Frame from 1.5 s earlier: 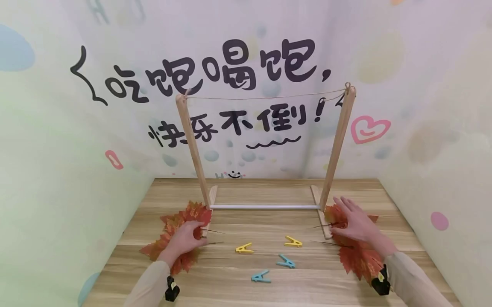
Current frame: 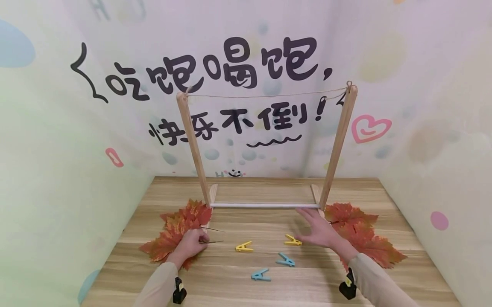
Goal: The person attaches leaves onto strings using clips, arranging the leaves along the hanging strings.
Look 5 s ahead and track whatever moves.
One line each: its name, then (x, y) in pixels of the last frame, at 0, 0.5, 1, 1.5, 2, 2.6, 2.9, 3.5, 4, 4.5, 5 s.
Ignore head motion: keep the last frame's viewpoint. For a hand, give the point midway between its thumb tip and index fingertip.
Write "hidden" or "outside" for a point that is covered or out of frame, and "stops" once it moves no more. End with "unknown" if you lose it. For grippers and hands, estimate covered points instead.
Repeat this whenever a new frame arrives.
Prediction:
red-orange maple leaf: (164, 248) (164, 249) (163, 250) (165, 250) (172, 249) (183, 243) (187, 233) (201, 219) (211, 200) (220, 178) (222, 158)
yellow plastic clothespin: (244, 246) (244, 246) (244, 246) (244, 246) (244, 246) (245, 246) (249, 244) (258, 222) (257, 192) (253, 160) (243, 134)
left hand: (208, 243) (207, 242) (205, 236) (205, 232) (206, 230) (207, 219) (208, 210) (214, 191) (218, 170) (221, 149) (219, 125)
right hand: (294, 222) (280, 226) (267, 233) (255, 239) (249, 243) (247, 246) (252, 243) (261, 222) (261, 192) (254, 159) (244, 132)

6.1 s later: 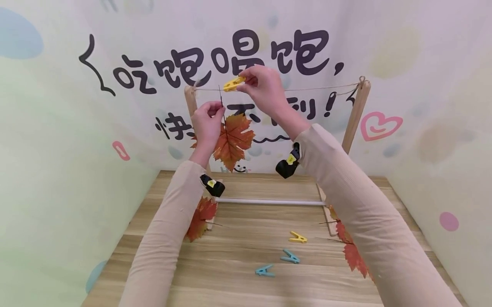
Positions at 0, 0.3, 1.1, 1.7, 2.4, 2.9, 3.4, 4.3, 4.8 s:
red-orange maple leaf: (230, 142) (229, 142) (230, 138) (229, 137) (226, 141) (226, 141) (219, 141) stops
yellow plastic clothespin: (234, 84) (232, 84) (227, 87) stops
left hand: (222, 105) (222, 104) (222, 104) (221, 104) (220, 107) (218, 114) (225, 148) (220, 196) (217, 208)
right hand: (237, 83) (235, 82) (230, 84) (231, 84) (242, 89) (256, 115) (286, 155) (308, 198) (306, 208)

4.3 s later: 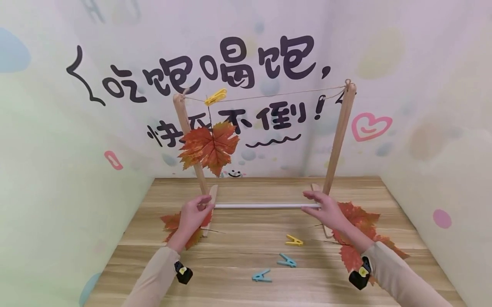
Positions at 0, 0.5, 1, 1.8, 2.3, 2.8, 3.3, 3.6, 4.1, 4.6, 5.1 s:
red-orange maple leaf: (178, 225) (178, 225) (178, 225) (181, 222) (179, 224) (184, 230) (197, 227) (200, 227) (212, 237) (214, 242) (218, 239)
yellow plastic clothespin: (294, 240) (294, 240) (294, 240) (294, 240) (294, 240) (294, 240) (291, 238) (291, 237) (291, 238) (291, 235) (291, 219)
left hand: (213, 201) (210, 213) (212, 225) (211, 231) (213, 228) (216, 217) (220, 208) (223, 205) (229, 205) (231, 203) (235, 199)
right hand: (301, 200) (299, 211) (298, 218) (296, 223) (294, 224) (288, 232) (284, 237) (284, 238) (284, 240) (285, 235) (284, 219)

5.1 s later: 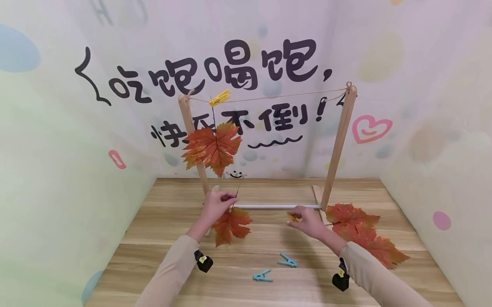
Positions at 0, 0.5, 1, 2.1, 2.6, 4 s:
red-orange maple leaf: (230, 225) (237, 213) (244, 197) (250, 171) (251, 158) (249, 147)
yellow plastic clothespin: (293, 218) (291, 196) (291, 172) (285, 138) (277, 123) (260, 94)
left hand: (237, 198) (241, 185) (247, 170) (250, 142) (248, 124) (246, 112)
right hand: (286, 219) (285, 197) (287, 174) (284, 135) (280, 120) (264, 89)

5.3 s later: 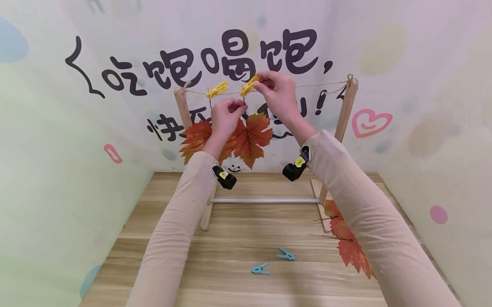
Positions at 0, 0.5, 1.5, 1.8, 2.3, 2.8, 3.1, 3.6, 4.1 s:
left hand: (245, 104) (246, 106) (246, 116) (255, 127) (271, 154) (279, 175) (284, 188) (300, 206) (314, 221)
right hand: (253, 80) (256, 81) (279, 111) (294, 128) (318, 163) (331, 188) (333, 201) (335, 213) (336, 214)

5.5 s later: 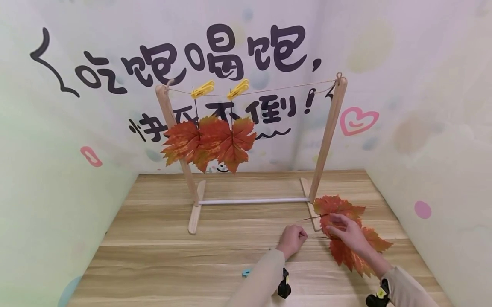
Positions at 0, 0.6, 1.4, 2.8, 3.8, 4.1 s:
red-orange maple leaf: (353, 251) (343, 254) (342, 262) (320, 252) (247, 208) (239, 203)
red-orange maple leaf: (338, 208) (338, 214) (334, 218) (332, 223) (338, 225) (338, 225)
left hand: (304, 237) (303, 227) (309, 230) (292, 215) (233, 179) (230, 176)
right hand: (326, 220) (327, 216) (328, 214) (319, 192) (299, 202) (284, 216)

